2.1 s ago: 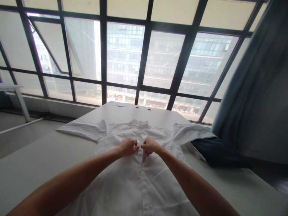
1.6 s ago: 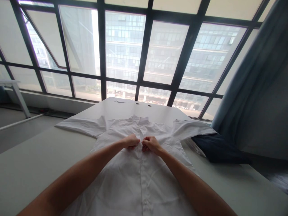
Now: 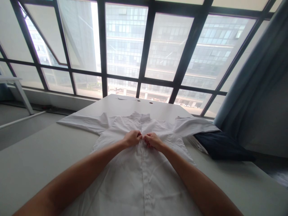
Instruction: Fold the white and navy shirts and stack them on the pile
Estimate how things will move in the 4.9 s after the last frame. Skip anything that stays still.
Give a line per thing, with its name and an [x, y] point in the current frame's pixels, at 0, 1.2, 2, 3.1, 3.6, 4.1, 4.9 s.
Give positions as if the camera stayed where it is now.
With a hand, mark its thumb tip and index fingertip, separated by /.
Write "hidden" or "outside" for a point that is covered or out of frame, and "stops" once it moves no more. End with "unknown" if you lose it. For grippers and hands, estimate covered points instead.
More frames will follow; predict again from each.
white button-up shirt: [142, 160] [143, 155] stops
right hand: [143, 138]/[144, 142] [144, 133]/[144, 131] [144, 128]/[143, 130] [142, 129]/[142, 130] [144, 127]/[143, 129] [142, 128]/[143, 130] [143, 129]/[143, 132]

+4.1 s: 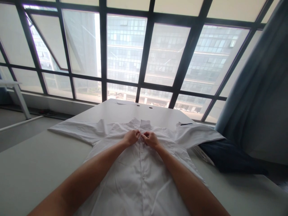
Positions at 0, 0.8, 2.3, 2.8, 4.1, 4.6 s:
left hand: [139, 134]/[140, 136] [141, 136]/[141, 139] [146, 134]/[141, 140] [141, 136]/[142, 139] [138, 138]/[137, 134] [133, 128]/[136, 128]
right hand: [141, 135]/[142, 137] [142, 137]/[142, 139] [143, 136]/[142, 137] [142, 135]/[142, 137] [148, 137]/[150, 132] [151, 130]/[152, 125]

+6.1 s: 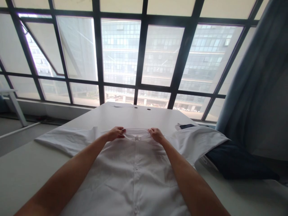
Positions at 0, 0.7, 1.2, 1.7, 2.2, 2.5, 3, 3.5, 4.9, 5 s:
left hand: [128, 130]/[126, 132] [128, 127]/[128, 122] [132, 127]/[130, 127] [127, 125]/[129, 123] [130, 127]/[128, 133] [131, 128]/[130, 133] [127, 129]/[126, 129] [134, 130]/[133, 126] [129, 130]/[131, 131] [131, 131]/[131, 132]
right hand: [149, 130]/[152, 134] [150, 132]/[150, 132] [151, 131]/[149, 129] [150, 128]/[150, 128] [146, 134]/[149, 137] [149, 131]/[152, 134] [151, 126]/[151, 128] [151, 131]/[153, 125] [145, 133]/[147, 130] [143, 135]/[145, 130]

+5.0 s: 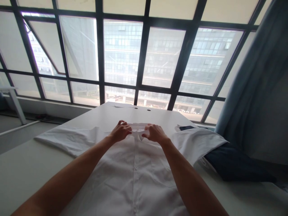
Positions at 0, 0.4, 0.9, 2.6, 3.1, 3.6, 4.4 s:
white button-up shirt: [136, 172] [136, 172] [136, 171] [134, 177] [133, 189] [130, 186] [132, 184]
left hand: [131, 131]/[131, 132] [135, 132]/[133, 133] [130, 129]/[127, 127] [73, 126]/[68, 131] [114, 161]/[119, 161] [97, 142]/[98, 144] [111, 131]/[108, 131]
right hand: [143, 135]/[145, 131] [134, 136]/[134, 134] [137, 133]/[139, 136] [165, 156]/[166, 153] [165, 155]/[163, 150] [155, 199]/[156, 180] outside

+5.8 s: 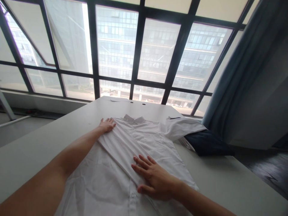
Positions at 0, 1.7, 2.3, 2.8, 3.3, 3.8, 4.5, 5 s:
white button-up shirt: [133, 162] [130, 153] [129, 162] [129, 160] [129, 152] [130, 149] [134, 142] [136, 144]
left hand: [116, 125]/[115, 121] [109, 131]/[109, 127] [109, 148]/[110, 139] [102, 156]/[102, 155] [117, 172]/[128, 150] [117, 174]/[129, 151] [129, 146]/[134, 135] [101, 139]/[96, 137]

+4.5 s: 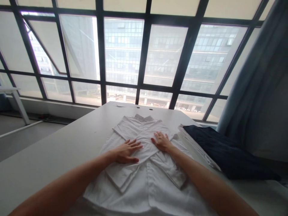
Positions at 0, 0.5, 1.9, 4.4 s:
white button-up shirt: [144, 155] [146, 156] [146, 167] [145, 148]
left hand: [139, 161]/[143, 147] [107, 151]/[102, 147] [135, 181]/[137, 163] [128, 135]/[125, 141]

